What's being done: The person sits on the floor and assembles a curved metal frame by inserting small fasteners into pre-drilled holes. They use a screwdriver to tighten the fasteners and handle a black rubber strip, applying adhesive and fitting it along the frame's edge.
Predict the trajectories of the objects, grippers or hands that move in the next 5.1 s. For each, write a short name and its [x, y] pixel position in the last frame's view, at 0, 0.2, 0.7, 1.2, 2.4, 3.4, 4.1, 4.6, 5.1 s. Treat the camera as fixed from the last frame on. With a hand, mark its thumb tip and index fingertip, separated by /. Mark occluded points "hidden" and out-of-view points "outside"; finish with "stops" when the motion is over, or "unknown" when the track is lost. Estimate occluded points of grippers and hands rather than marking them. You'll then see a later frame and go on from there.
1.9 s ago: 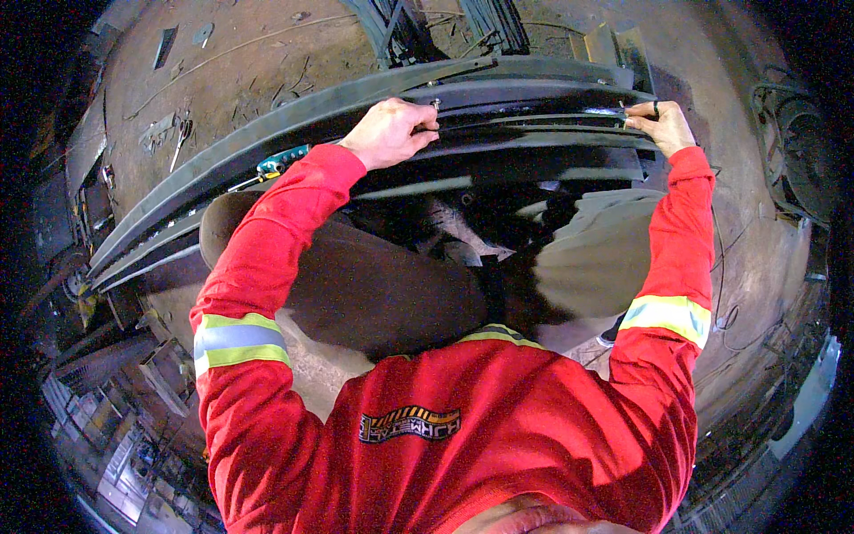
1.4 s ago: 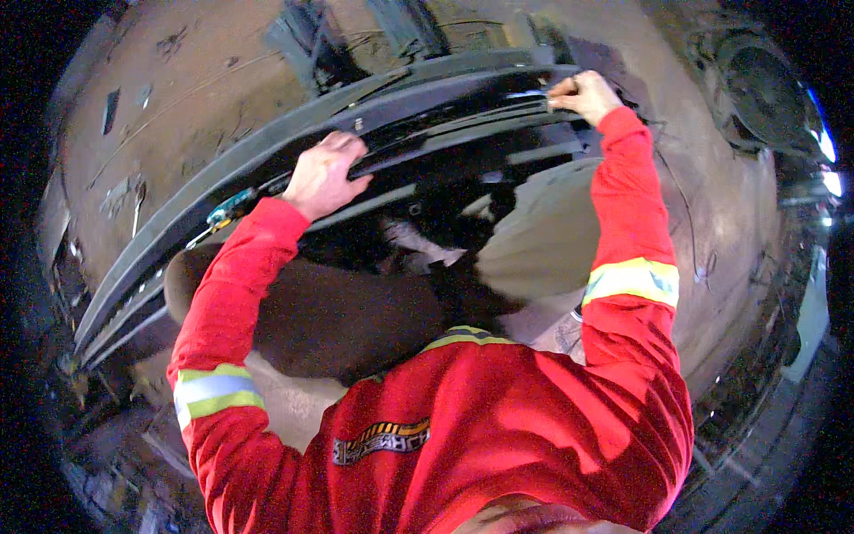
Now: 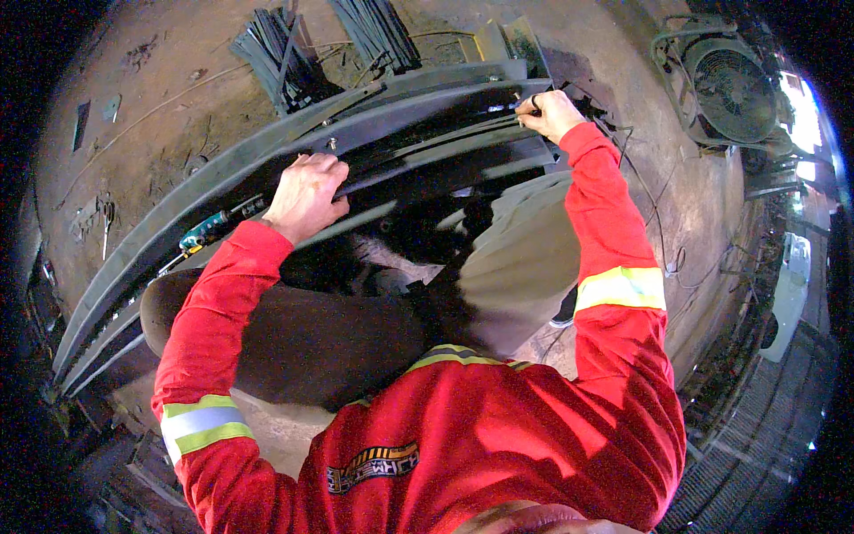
long black rubber strip: [351, 182] [351, 181] [350, 178] [345, 178] [352, 165] [362, 195] [338, 180] [335, 175] [330, 174]
left hand: [341, 199]/[334, 181] [342, 200]/[335, 181] [342, 197]/[334, 180] [339, 199]/[331, 178] [334, 196]/[331, 180] [331, 38]/[331, 33] [357, 216]/[364, 204] [367, 214]/[363, 212] [360, 212]/[351, 210]
right hand: [521, 118]/[519, 110] [521, 118]/[521, 111] [522, 121]/[519, 114] [530, 138]/[518, 117] [526, 137]/[521, 121] [480, 113]/[480, 95] [480, 134]/[488, 138] [472, 126]/[491, 122] [468, 124]/[482, 121]

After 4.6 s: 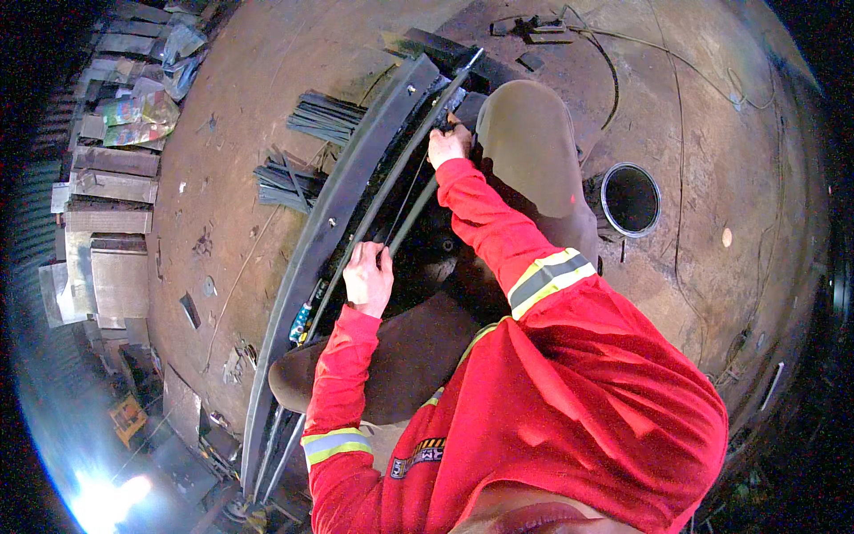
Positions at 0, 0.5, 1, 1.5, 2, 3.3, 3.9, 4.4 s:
left hand: [383, 250]/[379, 250] [380, 251]/[373, 254] [369, 255]/[364, 257] [369, 252]/[365, 256] [363, 251]/[349, 245] [364, 251]/[355, 241] stops
right hand: [432, 130]/[444, 114] [427, 131]/[437, 119] [409, 164]/[426, 145] [388, 211]/[386, 205] [390, 212]/[386, 209] [385, 220]/[382, 220] stops

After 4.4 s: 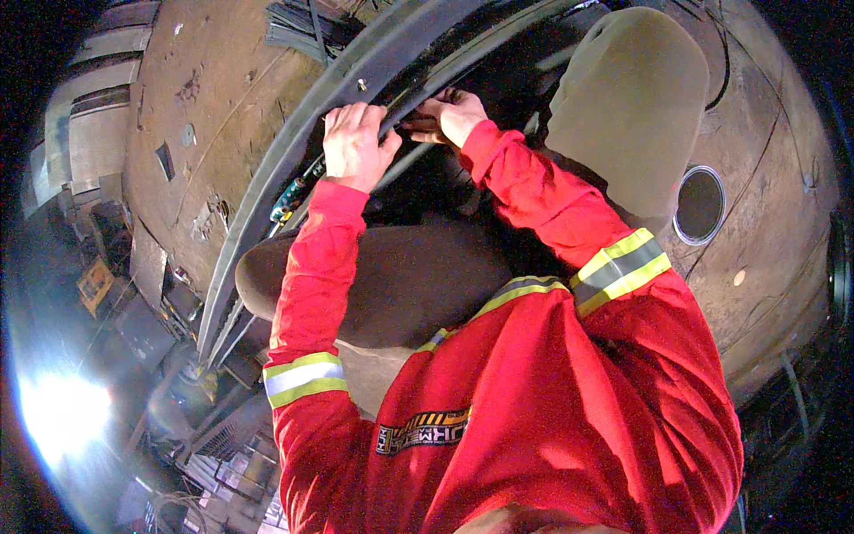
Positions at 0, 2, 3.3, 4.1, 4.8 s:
left hand: [390, 128]/[383, 112] [397, 139]/[390, 138] [398, 132]/[389, 136] [383, 139]/[383, 108] [386, 131]/[378, 113]
right hand: [421, 101]/[420, 100] [461, 53]/[481, 46] [416, 92]/[422, 86] [427, 107]/[426, 99] [421, 104]/[421, 97]

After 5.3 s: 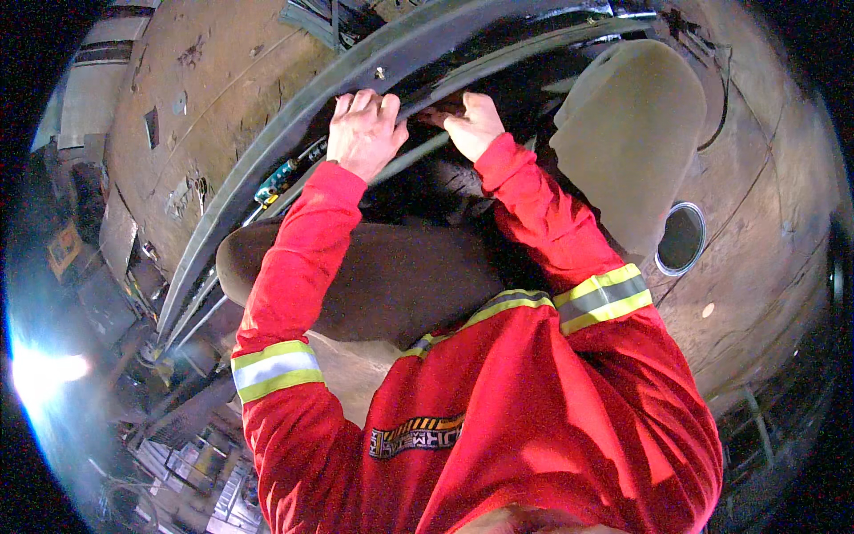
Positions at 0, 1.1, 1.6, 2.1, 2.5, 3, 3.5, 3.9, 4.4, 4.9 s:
long black rubber strip: [406, 108] [401, 114] [401, 109] [394, 100] [378, 93] [385, 81] [386, 77] [385, 72] [416, 78] [380, 83]
curved grey metal frame: [374, 65] [374, 65] [374, 65] [374, 67] [355, 61] [364, 51] [368, 48] [367, 42] [382, 47] [350, 50]
left hand: [402, 124]/[392, 105] [396, 128]/[394, 105] [389, 127]/[394, 105] [376, 118]/[376, 101] [372, 108]/[366, 91] [371, 106]/[366, 90] [370, 107]/[368, 89] [369, 105]/[369, 80] [352, 98]/[346, 80] [333, 98]/[326, 78]
right hand: [438, 115]/[432, 104] [453, 96]/[454, 82] [444, 96]/[404, 39] [436, 90]/[402, 32] [516, 38]/outside [591, 18]/[571, 0] [588, 10]/[575, 1] [586, 9]/outside outside [677, 72]/[674, 58]

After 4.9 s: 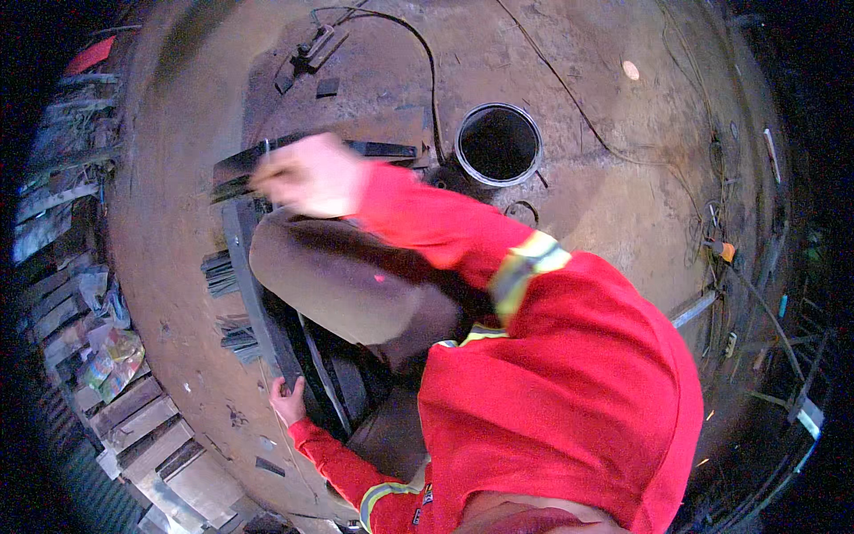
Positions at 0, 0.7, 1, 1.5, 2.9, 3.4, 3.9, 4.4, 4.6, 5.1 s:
long black rubber strip: [291, 367] [303, 380] stops
left hand: [298, 380]/[285, 376] [289, 405]/[284, 403] [294, 399]/[291, 399] [299, 393]/[297, 393] [293, 396]/[298, 395] stops
right hand: [283, 189]/[277, 180] [506, 152]/[510, 148] [507, 154]/[511, 150] [503, 156]/[506, 152] [504, 153]/[506, 151] [506, 157]/[506, 155] [511, 154]/[514, 152] [509, 158]/[510, 154] [511, 153]/[509, 148] [503, 143]/[499, 145]

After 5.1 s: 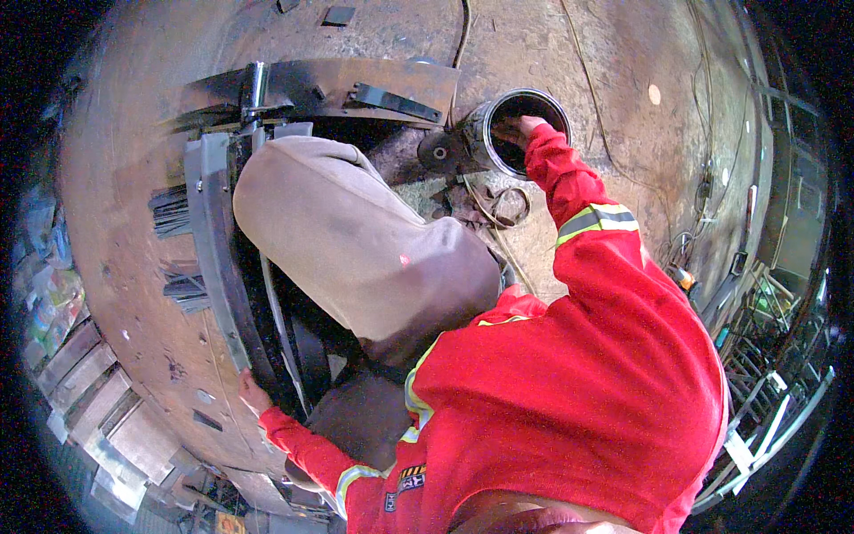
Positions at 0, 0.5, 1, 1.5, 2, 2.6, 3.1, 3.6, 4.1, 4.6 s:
right hand: [507, 124]/[501, 124] [514, 140]/[522, 136] [519, 143]/[527, 140] [512, 150]/[519, 148] [509, 151]/[517, 150] [507, 150]/[514, 149] [500, 146]/[507, 145] [495, 141]/[503, 140] [495, 131]/[503, 131] [499, 124]/[506, 124]

